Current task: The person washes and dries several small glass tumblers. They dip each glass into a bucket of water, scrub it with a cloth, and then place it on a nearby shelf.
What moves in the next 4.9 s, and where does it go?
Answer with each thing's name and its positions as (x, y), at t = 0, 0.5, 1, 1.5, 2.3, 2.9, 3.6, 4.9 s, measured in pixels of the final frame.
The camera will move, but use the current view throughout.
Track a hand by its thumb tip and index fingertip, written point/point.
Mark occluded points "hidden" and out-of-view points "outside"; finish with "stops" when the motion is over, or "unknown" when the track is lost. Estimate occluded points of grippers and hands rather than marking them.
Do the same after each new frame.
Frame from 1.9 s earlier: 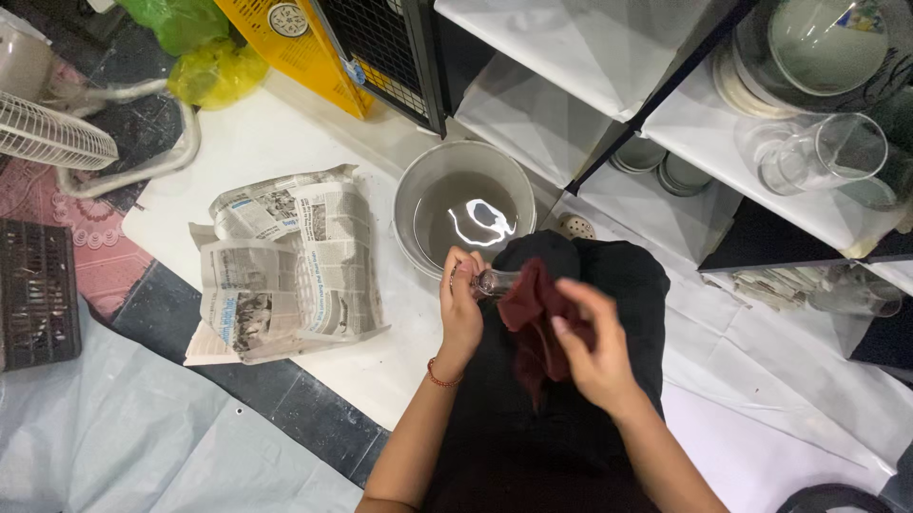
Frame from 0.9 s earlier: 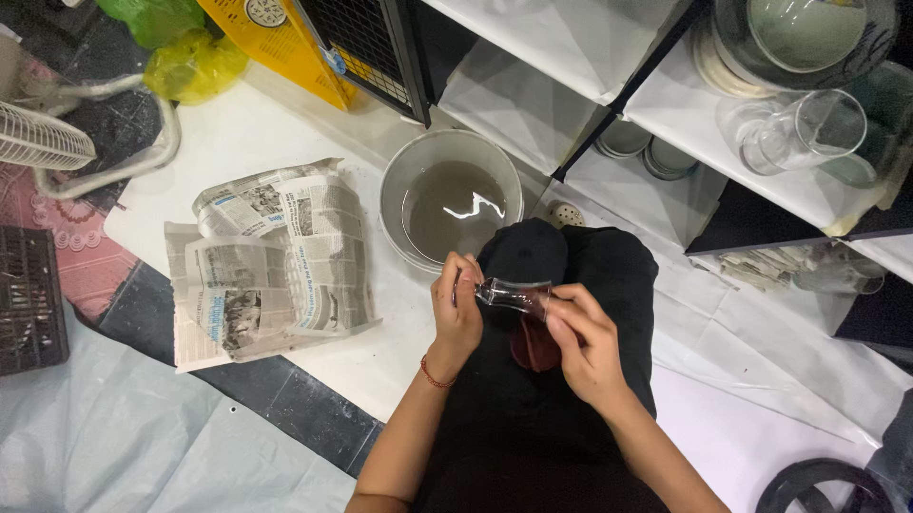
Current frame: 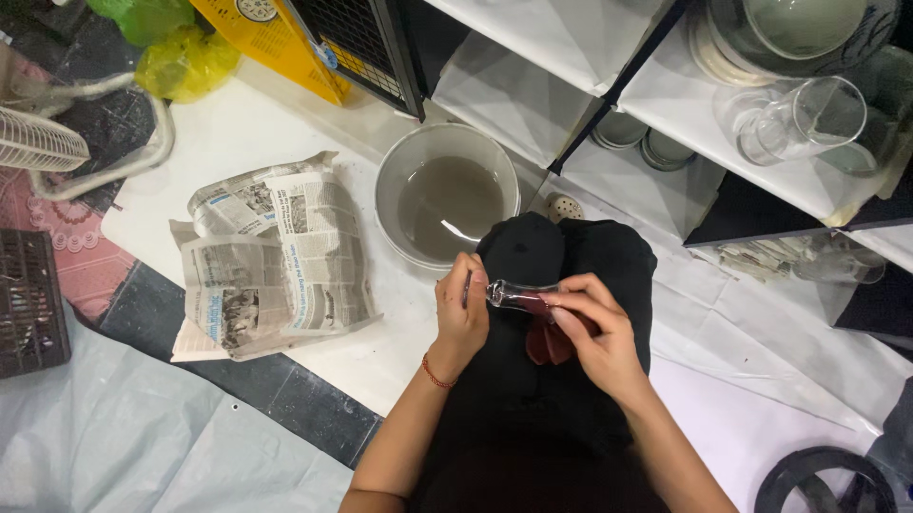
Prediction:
small stemmed clear glass: (518, 296) (535, 301) (533, 298) (518, 298) (542, 312) (541, 323) (546, 334) (530, 316)
maroon cloth: (551, 328) (570, 323) (566, 319) (576, 328) (580, 319) (593, 343) (578, 340) (564, 302)
left hand: (478, 265)/(478, 285) (496, 277)/(495, 292) (500, 273)/(502, 290) (477, 275)/(481, 289) (509, 280)/(509, 301) (512, 287)/(505, 304) (510, 297)/(508, 317) (539, 342)/(527, 328)
right hand: (553, 316)/(545, 297) (573, 317)/(578, 299) (564, 309)/(566, 297) (556, 339)/(553, 300) (580, 329)/(572, 315) (584, 347)/(582, 297) (568, 351)/(575, 330) (554, 325)/(522, 264)

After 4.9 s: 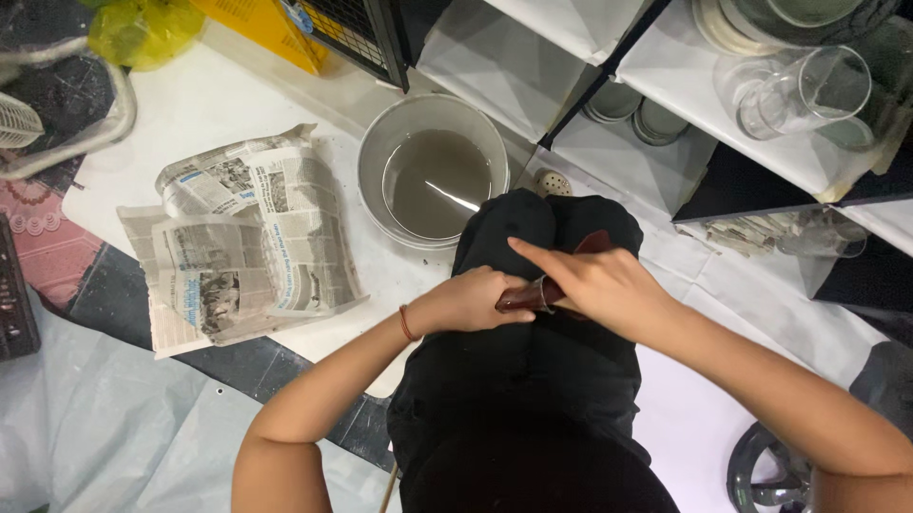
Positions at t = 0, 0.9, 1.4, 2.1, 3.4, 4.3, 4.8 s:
small stemmed clear glass: (524, 296) (515, 306) (523, 294) (502, 287) outside outside outside
maroon cloth: (559, 282) (559, 253) (559, 330) (606, 301) (478, 38) (531, 89) (553, 271)
left hand: (534, 322)/(520, 309) (530, 341)/(495, 337) (505, 292)/(505, 286) (515, 263)/(496, 281) outside (509, 38)/(507, 19) (531, 245)/(513, 228)
right hand: (549, 305)/(516, 243) (544, 307)/(530, 286) (521, 297)/(525, 301) (610, 285)/(586, 249) outside (509, 25)/outside (590, 266)/(596, 239)

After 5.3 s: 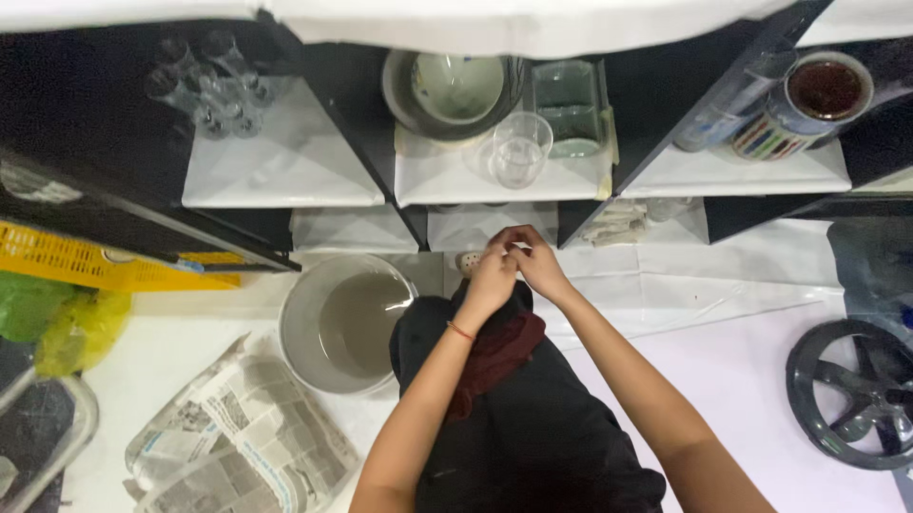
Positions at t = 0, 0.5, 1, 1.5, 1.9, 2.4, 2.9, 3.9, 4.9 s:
clear glass tumbler: (519, 150) (525, 149) (536, 199) (438, 280) (371, 335) (409, 329) (407, 305) (403, 317) (408, 320)
left hand: (514, 248)/(508, 225) (548, 212)/(500, 176) (543, 226)/(502, 181) (471, 303)/(419, 256) (394, 333)/(384, 328) (424, 325)/(388, 321) (425, 311)/(403, 296) (418, 325)/(418, 326) (432, 326)/(429, 325)
right hand: (510, 246)/(506, 230) (541, 203)/(547, 169) (532, 231)/(540, 222) (444, 317)/(449, 297) (384, 319)/(380, 304) (417, 317)/(425, 308) (426, 301)/(431, 307) (422, 312)/(417, 303) (414, 312)/(416, 313)

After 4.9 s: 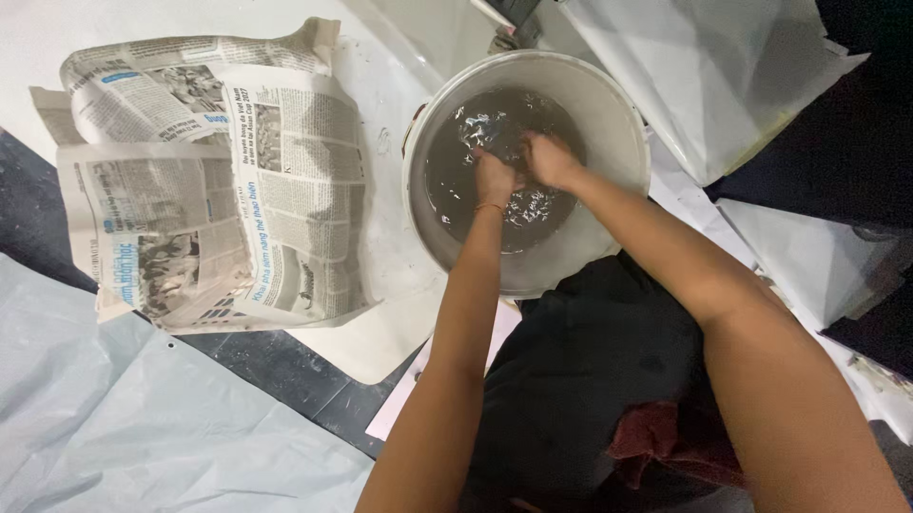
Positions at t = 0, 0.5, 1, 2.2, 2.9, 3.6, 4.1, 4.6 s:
maroon cloth: (665, 445) (665, 445) (665, 445) (665, 445) (665, 445) (665, 445) (796, 412) (546, 287)
clear glass tumbler: (504, 145) (502, 140) (496, 139) (489, 159) (536, 185) (592, 205) (561, 194) (572, 220)
left hand: (506, 161)/(501, 154) (489, 117)/(500, 121) (480, 113)/(496, 121) (474, 113)/(486, 123) (570, 197)/(531, 149) (599, 208)/(550, 147) (548, 197)/(548, 142) (499, 196)/(507, 153)
right hand: (523, 146)/(518, 145) (517, 147)/(517, 123) (523, 179)/(504, 145) (502, 144)/(499, 151) (572, 155)/(557, 128) (687, 450)/(699, 418) outside (594, 297)/(584, 221)

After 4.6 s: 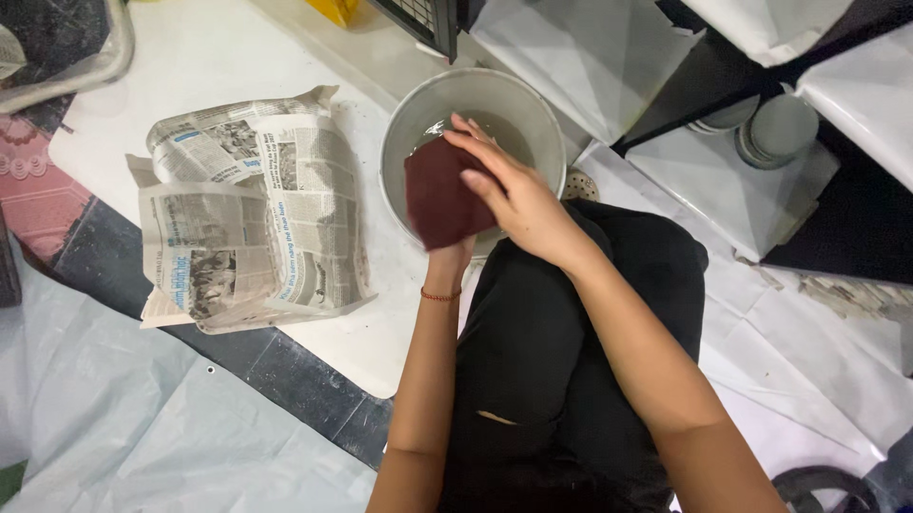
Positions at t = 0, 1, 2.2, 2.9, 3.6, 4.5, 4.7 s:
maroon cloth: (448, 192) (501, 136) (522, 148) (546, 164) (548, 159) (468, 204) (471, 193)
clear glass tumbler: (478, 172) (472, 177) (458, 180) (446, 172) (442, 178) (462, 175) (465, 168)
left hand: (443, 184)/(449, 160) (419, 164)/(470, 137) (422, 158)/(471, 145) (412, 157)/(459, 142) (406, 159)/(453, 150) (480, 173)/(500, 149) (479, 176)/(498, 149)
right hand: (464, 176)/(451, 135) (509, 173)/(516, 137) (529, 148)/(521, 122) (551, 115)/(535, 136) (571, 102)/(561, 115) (468, 182)/(485, 142) (462, 183)/(508, 118)

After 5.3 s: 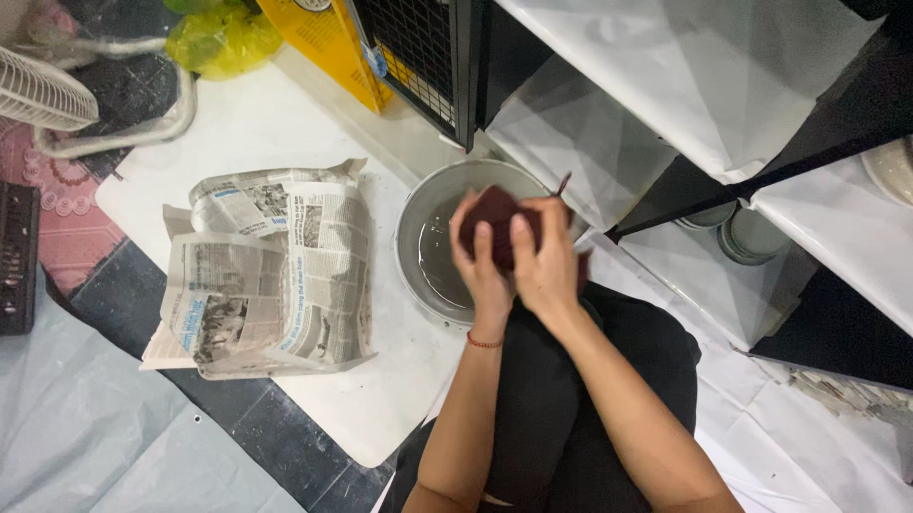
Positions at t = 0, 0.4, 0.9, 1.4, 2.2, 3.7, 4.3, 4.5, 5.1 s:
maroon cloth: (502, 228) (490, 265) (497, 252) (486, 259) (551, 270) (509, 252) (512, 298) (493, 285) (501, 302)
clear glass tumbler: (494, 237) (483, 264) (489, 261) (483, 258) (526, 266) (480, 249) (476, 263) (477, 243) (480, 251)
left hand: (481, 223)/(476, 204) (466, 232)/(489, 234) (474, 232)/(481, 229) (444, 234)/(468, 194) (554, 258)/(531, 225) (449, 228)/(468, 229) (474, 237)/(473, 232) (468, 220)/(474, 203) (462, 244)/(486, 218)
right hand: (518, 217)/(528, 203) (471, 279)/(479, 251) (505, 234)/(512, 219) (503, 253)/(499, 233) (565, 206)/(531, 218) (500, 314)/(508, 252) (510, 294)/(473, 246) (480, 291)/(485, 231) (512, 293)/(493, 250)

